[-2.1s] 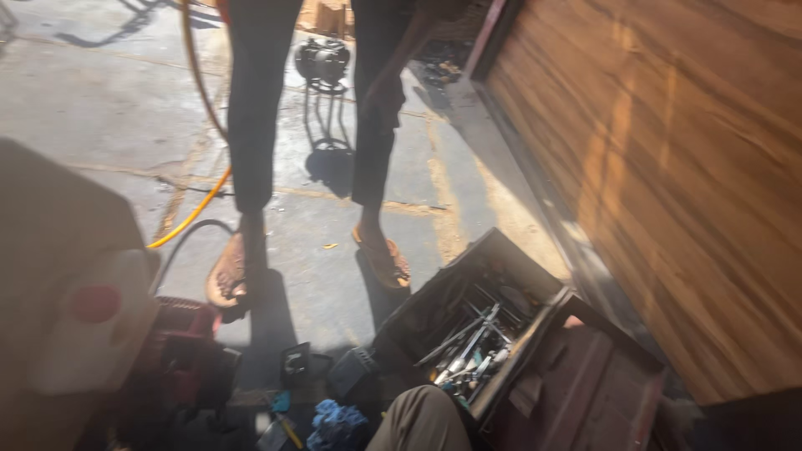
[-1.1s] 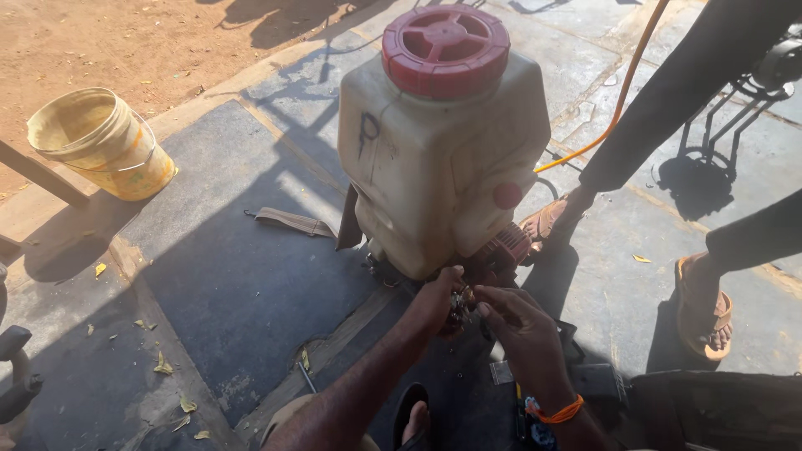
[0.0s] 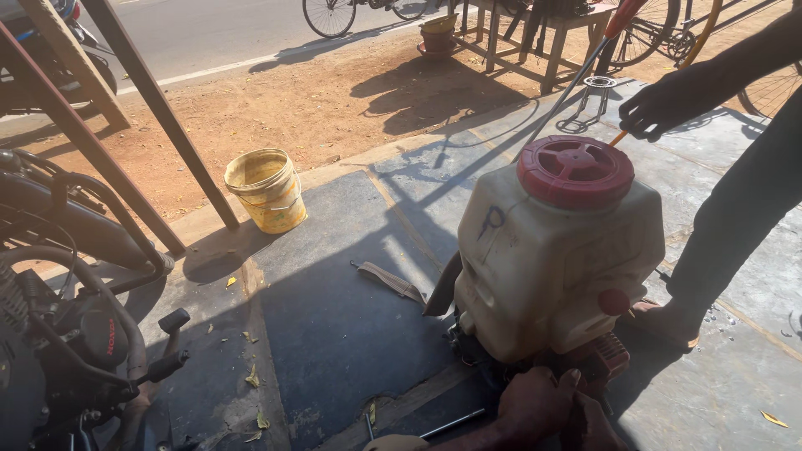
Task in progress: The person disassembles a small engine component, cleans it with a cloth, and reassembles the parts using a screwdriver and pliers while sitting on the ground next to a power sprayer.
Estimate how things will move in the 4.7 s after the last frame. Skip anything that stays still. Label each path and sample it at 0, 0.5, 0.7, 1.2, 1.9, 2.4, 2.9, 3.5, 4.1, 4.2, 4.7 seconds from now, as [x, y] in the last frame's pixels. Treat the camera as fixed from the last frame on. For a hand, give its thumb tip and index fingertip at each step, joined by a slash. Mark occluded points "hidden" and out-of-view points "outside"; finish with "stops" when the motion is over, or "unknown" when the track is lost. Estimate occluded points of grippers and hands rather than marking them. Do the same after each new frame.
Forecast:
left hand: [577, 373]/[553, 393] [570, 379]/[561, 374] [568, 364]/[556, 397] [574, 396]/[552, 415] [576, 402]/[565, 411] [593, 396]/[585, 395] [575, 410]/[572, 387] [546, 385]/[538, 393] [543, 383]/[534, 398] [543, 383]/[532, 393] [549, 395]/[524, 378]
right hand: [562, 402]/[562, 389] [565, 414]/[563, 403] [565, 411]/[562, 401] [569, 403]/[569, 389] [565, 392]/[563, 379] [564, 393]/[561, 383] [572, 407]/[571, 397] [552, 401]/[551, 385] [557, 402]/[546, 404] [555, 400]/[544, 405] [545, 394]/[538, 412]

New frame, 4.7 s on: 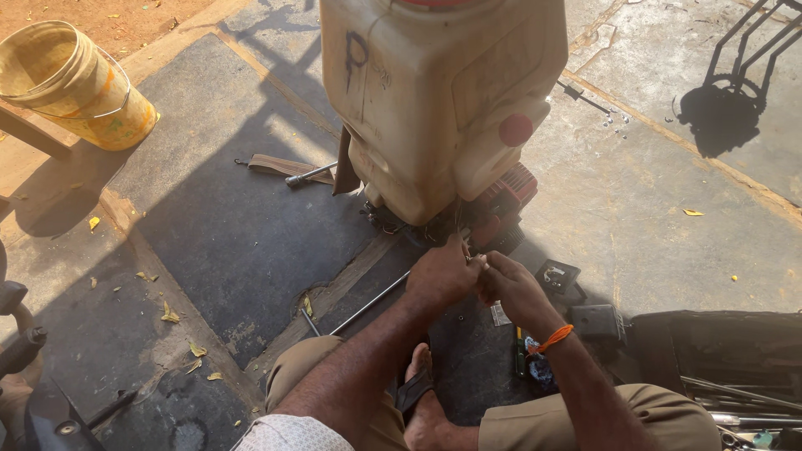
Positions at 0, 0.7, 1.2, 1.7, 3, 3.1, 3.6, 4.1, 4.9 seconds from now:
small metal carburetor: [476, 268] [456, 256] [465, 258] [465, 256] [448, 293] [447, 295] [454, 322] [461, 347] [461, 347]
thin fuel hose: [462, 238] [462, 238] [462, 238] [465, 223] [495, 250] [487, 236] [439, 252] [473, 249] [471, 226]
left hand: [485, 259]/[460, 249] [470, 253]/[456, 251] [469, 240]/[454, 239] [478, 239]/[461, 253] [437, 293]/[428, 282] [446, 312]/[439, 302] [470, 340]/[470, 334] [468, 247]/[487, 254] [492, 268]/[485, 259]
right hand: [482, 259]/[478, 278] [500, 254]/[485, 254] [476, 252]/[469, 251] [474, 253]/[473, 245] [513, 235]/[503, 241] [510, 238]/[499, 242] [437, 277]/[434, 267] [499, 270]/[496, 267] [481, 244]/[487, 248]

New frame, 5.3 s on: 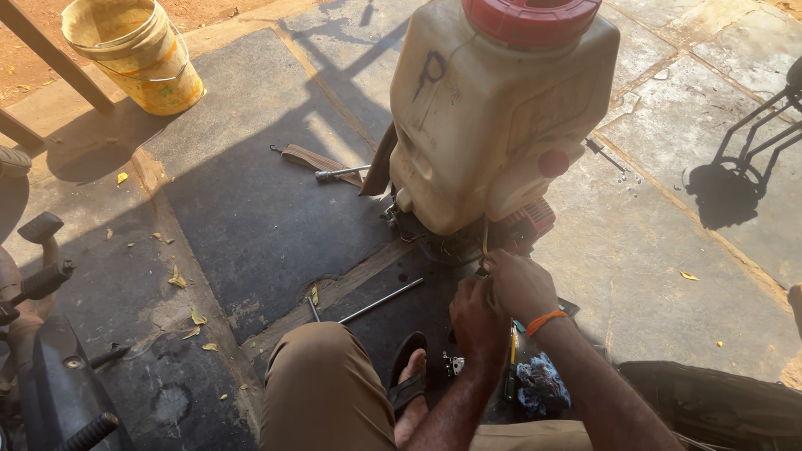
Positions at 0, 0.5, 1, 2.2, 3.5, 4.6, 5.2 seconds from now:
blue cloth rag: [541, 383] [541, 383] [541, 383] [541, 383] [542, 383] [530, 276] [581, 311]
thin fuel hose: [485, 241] [494, 196] [509, 183] [493, 182] [499, 174] [499, 196] [499, 196]
left hand: [499, 288]/[493, 280] [499, 225]/[497, 199] [511, 236]/[501, 180] [521, 217]/[502, 185] [532, 210]/[514, 198] [522, 237]/[528, 248] [578, 297]/[591, 319]
right hand: [488, 266]/[493, 268] [511, 200]/[502, 185] [523, 175]/[532, 169] [528, 157]/[539, 150] [533, 388]/[535, 371] [522, 311]/[512, 284] [583, 316]/[575, 296]

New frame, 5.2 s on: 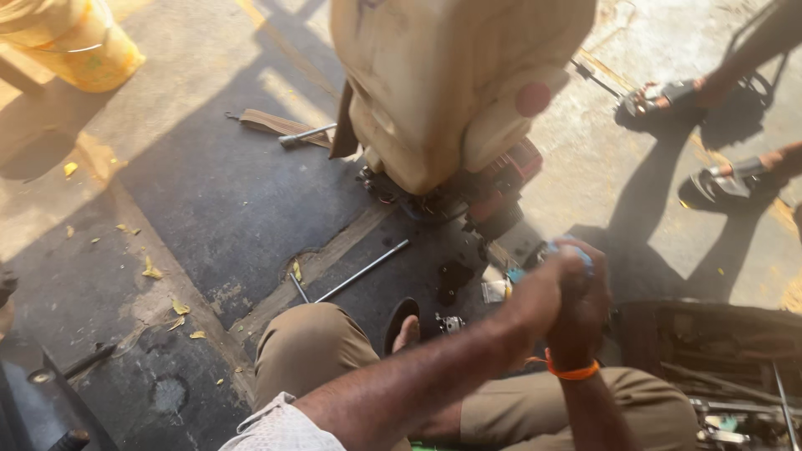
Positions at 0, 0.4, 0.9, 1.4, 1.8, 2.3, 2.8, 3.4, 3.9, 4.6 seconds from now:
blue cloth rag: [566, 257] [517, 240] [581, 249] [518, 227] [549, 238] [563, 245] [579, 249] [468, 356] [454, 372] [473, 369]
left hand: [563, 242]/[579, 262] [539, 226]/[530, 227] [568, 208]/[558, 234] [525, 209]/[518, 219] [555, 215]/[554, 229] [546, 216]/[574, 248] [611, 276]/[568, 276] [323, 99]/[347, 103] [321, 109]/[335, 119] [353, 130]/[355, 144]
right hand: [569, 262]/[560, 241] [608, 277]/[522, 248] [555, 252]/[546, 256] [547, 296]/[514, 237] [598, 261]/[552, 210] [547, 276]/[555, 251] [595, 261]/[566, 252] [459, 356]/[463, 354] [450, 383]/[467, 376] [472, 380]/[489, 387]

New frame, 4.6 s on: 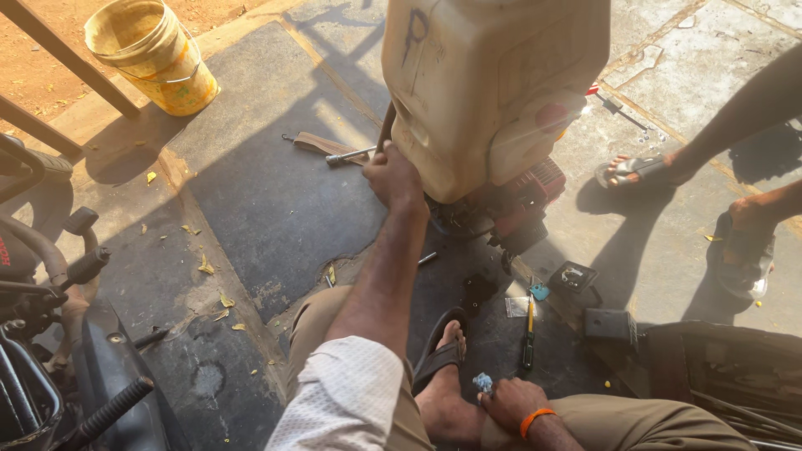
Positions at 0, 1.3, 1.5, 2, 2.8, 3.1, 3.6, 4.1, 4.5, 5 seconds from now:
blue cloth rag: [484, 385] [565, 314] [565, 314] [565, 314] [565, 314] [565, 314] [565, 314] [561, 333] [552, 365] [565, 352]
left hand: [391, 146]/[390, 159] [461, 236]/[462, 235] [458, 235]/[463, 234] [452, 216]/[454, 226] [454, 220]/[456, 229] [454, 220]/[455, 228] [426, 224]/[435, 236] [351, 160]/[374, 182] [382, 103]/[404, 113] [378, 106]/[406, 116]
right hand: [481, 394]/[498, 404] [465, 237]/[462, 243] [462, 233]/[461, 238] [474, 240]/[468, 241] [467, 231]/[463, 234] [469, 230]/[465, 234] [477, 269]/[473, 271] [547, 346]/[577, 328] [553, 357]/[561, 348] [584, 349]/[579, 348]

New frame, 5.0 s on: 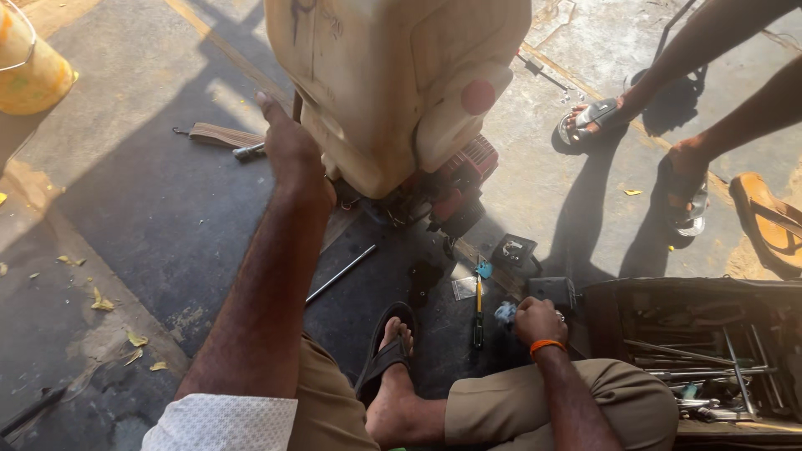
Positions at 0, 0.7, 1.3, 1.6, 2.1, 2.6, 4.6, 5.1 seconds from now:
small metal carburetor: hidden hidden hidden hidden hidden hidden outside [555, 279]
small teal gasket: [484, 269] [483, 279] [496, 273] [511, 267] [516, 271] hidden [637, 238] [637, 238]
left hand: [261, 102]/[301, 106] [235, 110]/[249, 135] [222, 106]/[242, 140] [216, 109]/[242, 140] [194, 119]/[218, 153] [193, 121]/[216, 153] unknown
right hand: [525, 310]/[520, 310] [488, 283]/[483, 262] [504, 275]/[507, 274] [525, 273]/[519, 266] [532, 272]/[523, 263] [558, 260]/[555, 256] outside [566, 296]/[558, 277]

